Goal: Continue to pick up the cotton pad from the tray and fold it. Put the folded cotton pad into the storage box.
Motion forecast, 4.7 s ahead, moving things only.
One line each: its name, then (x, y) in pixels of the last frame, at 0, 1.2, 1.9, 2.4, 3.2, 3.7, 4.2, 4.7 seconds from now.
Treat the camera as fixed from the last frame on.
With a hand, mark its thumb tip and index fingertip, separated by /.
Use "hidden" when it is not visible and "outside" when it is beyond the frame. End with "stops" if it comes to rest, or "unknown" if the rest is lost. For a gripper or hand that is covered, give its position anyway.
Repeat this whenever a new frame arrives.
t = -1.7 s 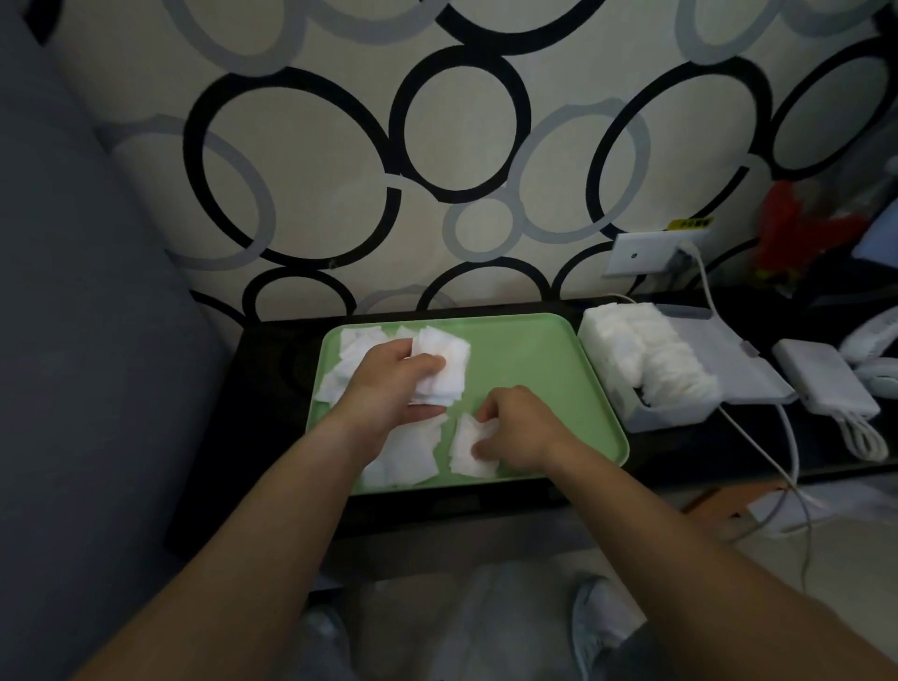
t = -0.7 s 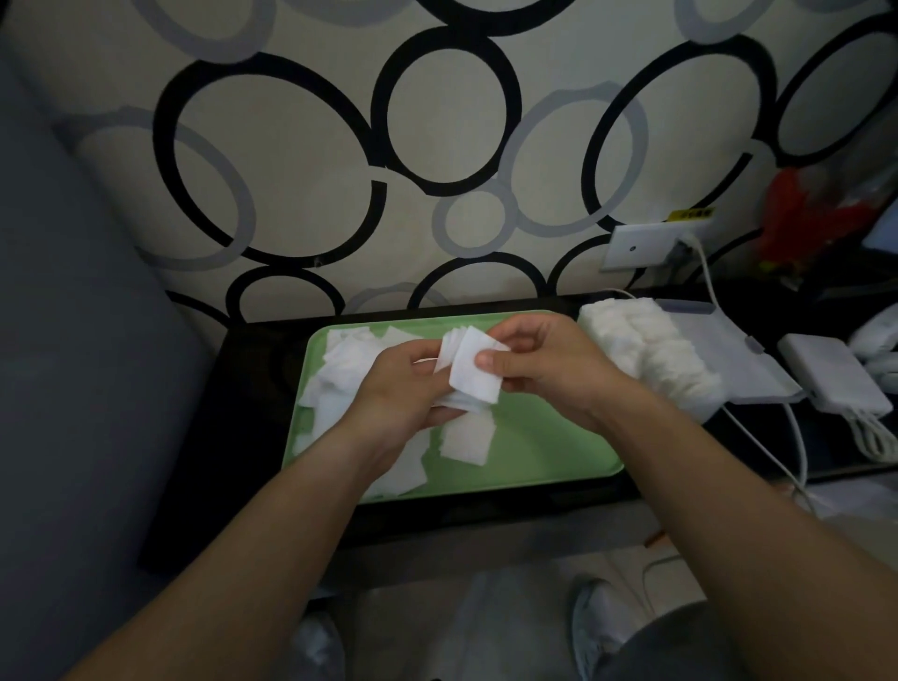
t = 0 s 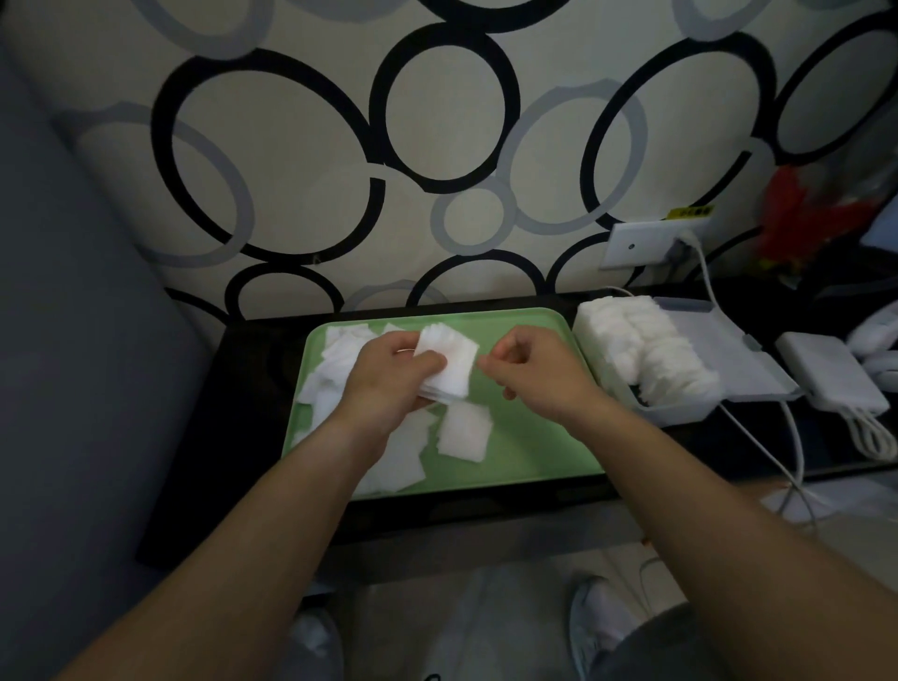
stack of white cotton pads: (446, 362) (426, 358) (479, 390) (489, 385) (485, 373) (494, 375) (559, 362) (654, 337)
white cotton pad: (464, 431) (499, 425) (493, 382) hidden hidden hidden hidden hidden
left hand: (439, 357)/(443, 343) (420, 351)/(425, 341) (467, 396)/(477, 371) (471, 401)/(488, 369) (469, 389)/(479, 362) (470, 388)/(498, 361) (560, 370)/(559, 338) (620, 383)/(637, 374)
right hand: (473, 362)/(492, 364) (483, 419)/(488, 403) (487, 384)/(491, 364) (482, 385)/(504, 360) (502, 349)/(506, 350) (501, 347)/(512, 345) (563, 359)/(556, 335) (660, 335)/(664, 319)

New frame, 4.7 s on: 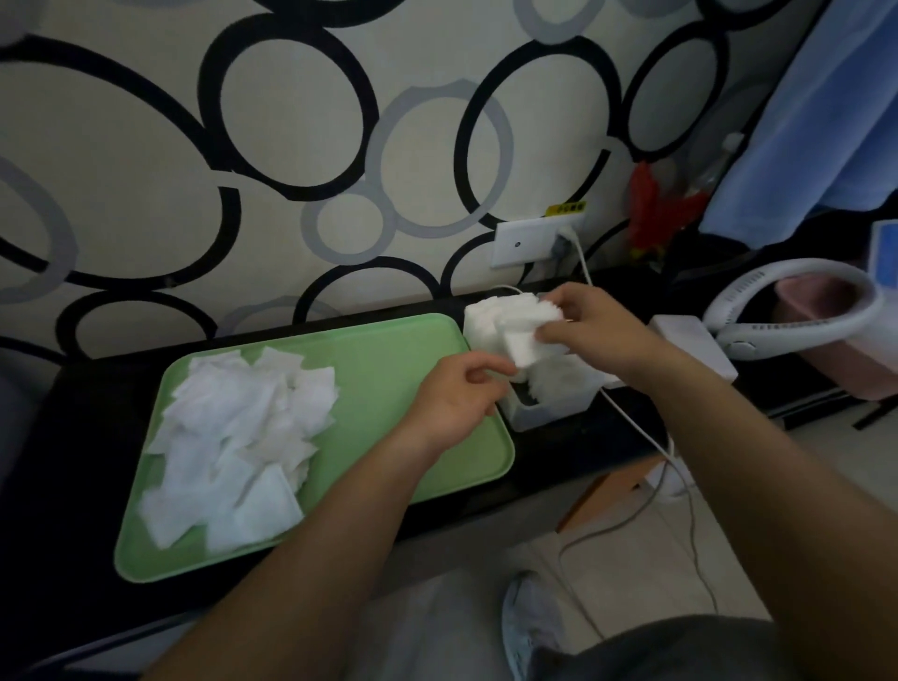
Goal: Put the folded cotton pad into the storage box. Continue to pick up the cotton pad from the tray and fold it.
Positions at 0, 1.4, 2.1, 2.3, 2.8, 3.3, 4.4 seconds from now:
stack of white cotton pads: hidden hidden (229, 396) (217, 394) (226, 400) (295, 376) (129, 372)
left hand: (502, 385)/(517, 374) (493, 393)/(509, 385) (193, 395)/(188, 373) (206, 397)/(184, 368) (205, 401)/(190, 373) (224, 392)/(194, 346) (134, 361)/(125, 347)
right hand: (536, 333)/(537, 316) (525, 348)/(502, 340) (272, 374)/(266, 368) (229, 381)/(244, 362) (263, 384)/(258, 397) (290, 370)/(293, 345) (214, 411)/(236, 377)

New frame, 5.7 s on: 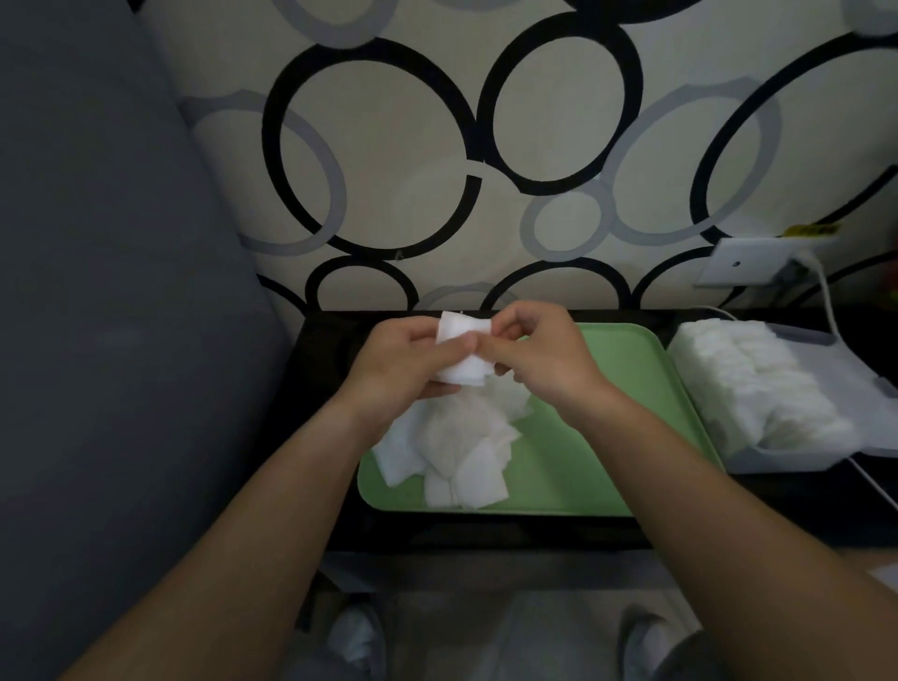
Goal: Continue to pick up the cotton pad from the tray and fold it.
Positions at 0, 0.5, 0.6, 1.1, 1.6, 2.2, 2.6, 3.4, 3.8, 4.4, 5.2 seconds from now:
stack of white cotton pads: (464, 348) (382, 334) (383, 335) (384, 329) (483, 352) (489, 358) (446, 361) (446, 375) (502, 376) (506, 364) (415, 344)
white cotton pad: hidden (442, 372) (444, 371) (462, 359) (503, 347) hidden hidden hidden hidden hidden hidden
white cotton pad: hidden hidden hidden hidden hidden hidden hidden (529, 445) (513, 374) hidden hidden
left hand: (468, 332)/(475, 330) (380, 331)/(385, 316) (382, 330)/(387, 317) (384, 327)/(389, 318) (473, 352)/(483, 331) (477, 334)/(503, 340) (448, 357)/(455, 342) (451, 371)/(453, 360) (511, 376)/(511, 361) (500, 353)/(516, 348) (413, 345)/(417, 333)
right hand: (466, 333)/(485, 338) (434, 376)/(456, 348) (435, 377)/(455, 353) (466, 357)/(476, 354) (505, 353)/(506, 333) (492, 359)/(503, 341) (484, 408)/(486, 417) (524, 432)/(528, 426) (519, 369)/(522, 352) (516, 345)/(534, 347) (446, 437)/(481, 429)

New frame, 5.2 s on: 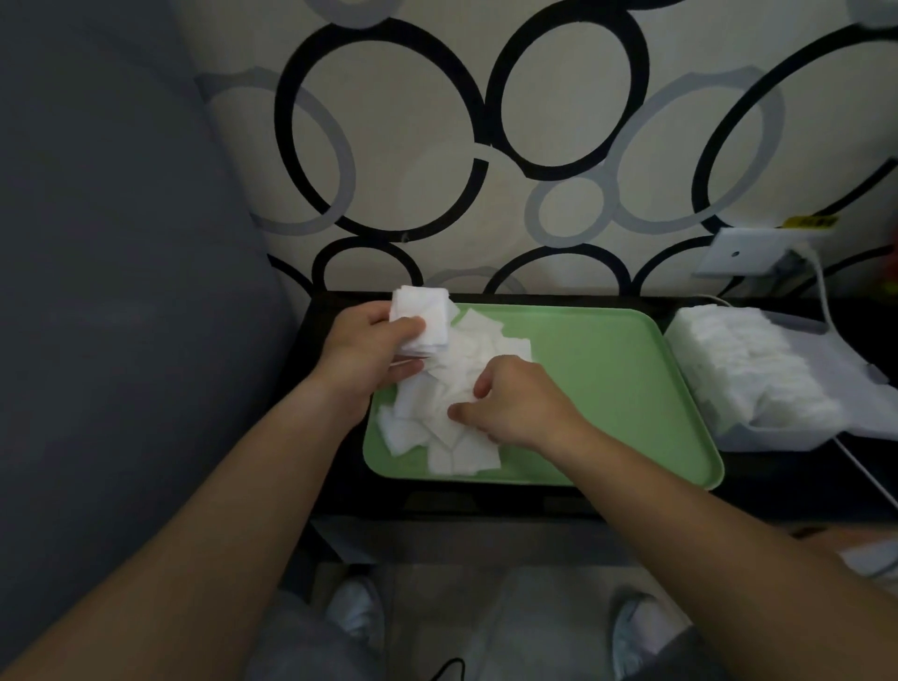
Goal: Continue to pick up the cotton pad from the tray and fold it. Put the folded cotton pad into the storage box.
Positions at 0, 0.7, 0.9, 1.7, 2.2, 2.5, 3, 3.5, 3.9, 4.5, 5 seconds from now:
stack of white cotton pads: (421, 320) (438, 328) (458, 344) (535, 368) (623, 368) (789, 331) (773, 389) hidden hidden hidden hidden
white cotton pad: (446, 413) (501, 404) (515, 374) hidden hidden hidden hidden hidden hidden hidden hidden
left hand: (419, 320)/(423, 310) (438, 327)/(441, 313) (460, 346)/(461, 333) (520, 325)/(538, 346) (626, 372)/(608, 346) (681, 406)/(695, 392) (725, 427)/(763, 423) (711, 437)/(758, 425) (707, 439)/(752, 422) (682, 418)/(734, 413) (546, 357)/(566, 357)
right hand: (449, 409)/(482, 403) (519, 409)/(506, 382) (528, 364)/(520, 348) (542, 350)/(546, 328) (622, 371)/(616, 346) (794, 326)/(794, 319) (770, 394)/(757, 377) (730, 402)/(721, 375) (778, 397)/(778, 387) (784, 398)/(752, 413) (664, 363)/(644, 370)

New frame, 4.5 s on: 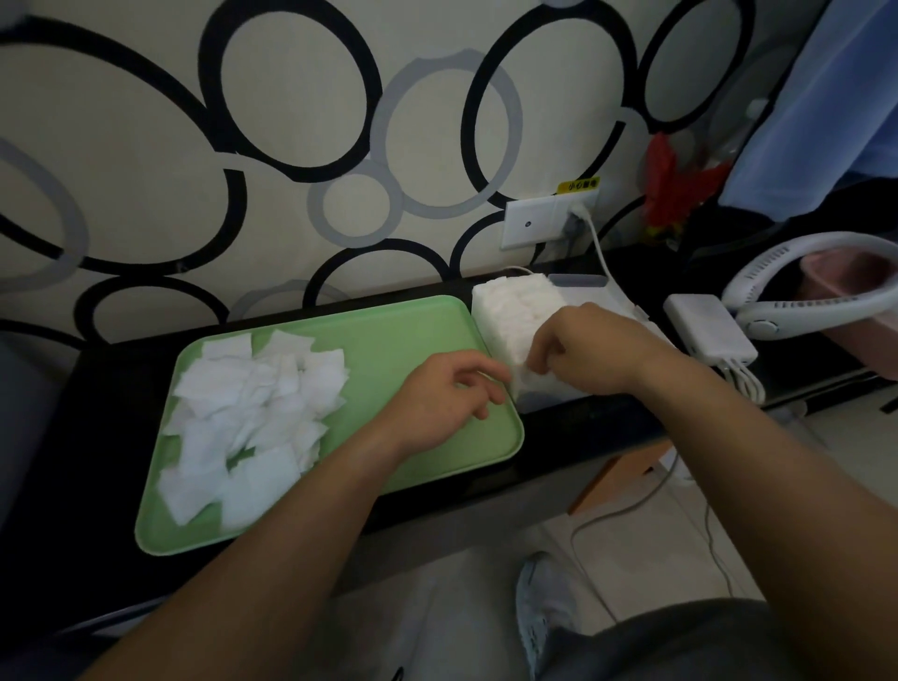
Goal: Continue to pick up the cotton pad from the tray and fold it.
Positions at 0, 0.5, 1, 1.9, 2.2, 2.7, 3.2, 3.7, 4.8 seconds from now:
white cotton pad: hidden (440, 379) (403, 358) (537, 338) (539, 365) hidden hidden hidden hidden
left hand: (472, 396)/(510, 380) (329, 370)/(350, 365) (436, 387)/(402, 313) (505, 364)/(522, 358) (508, 363)/(531, 363) (494, 364)/(516, 350) (403, 353)/(420, 346) (194, 367)/(193, 346) (219, 373)/(214, 360)
right hand: (553, 354)/(529, 375) (448, 347)/(435, 358) (446, 337)/(423, 337) (539, 344)/(539, 333) (543, 368)/(543, 364) (530, 364)/(547, 335) (440, 344)/(475, 327) (323, 350)/(304, 345) (313, 339)/(315, 336)

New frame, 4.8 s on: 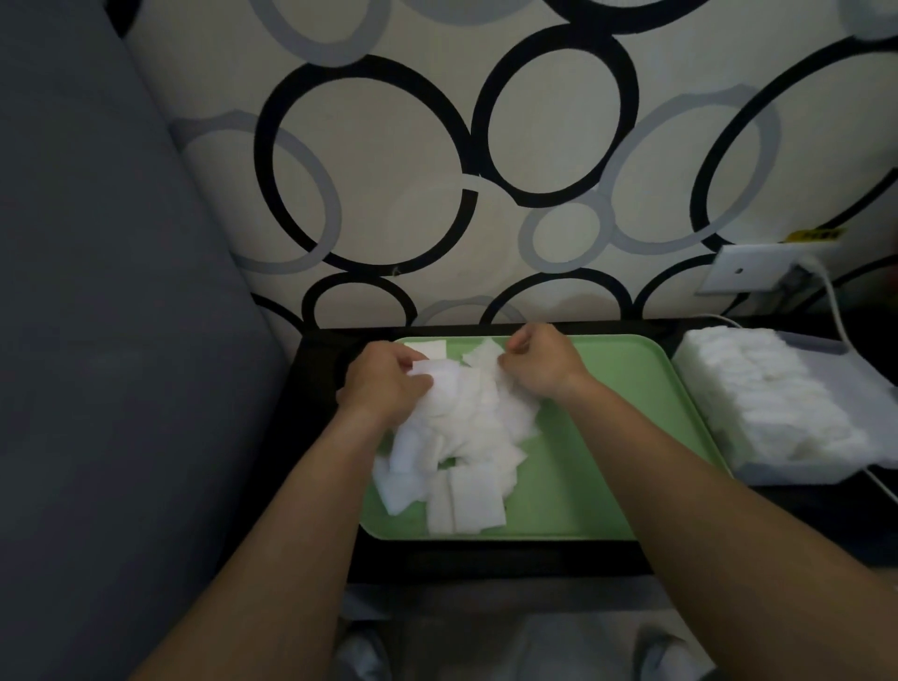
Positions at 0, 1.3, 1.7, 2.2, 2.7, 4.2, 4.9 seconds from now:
stack of white cotton pads: (436, 383) (524, 384) (526, 380) (515, 375) (524, 371) (518, 344) (530, 348)
left hand: (431, 375)/(426, 361) (509, 356)/(519, 345) (506, 349)/(523, 348) (511, 378)/(505, 346) (508, 381)/(513, 343) (521, 350)/(512, 335) (504, 340)/(522, 336)
right hand: (508, 357)/(508, 354) (531, 378)/(537, 359) (533, 366)/(540, 356) (575, 341)/(585, 331) (534, 356)/(544, 345) (531, 340)/(533, 340) (539, 354)/(541, 314)

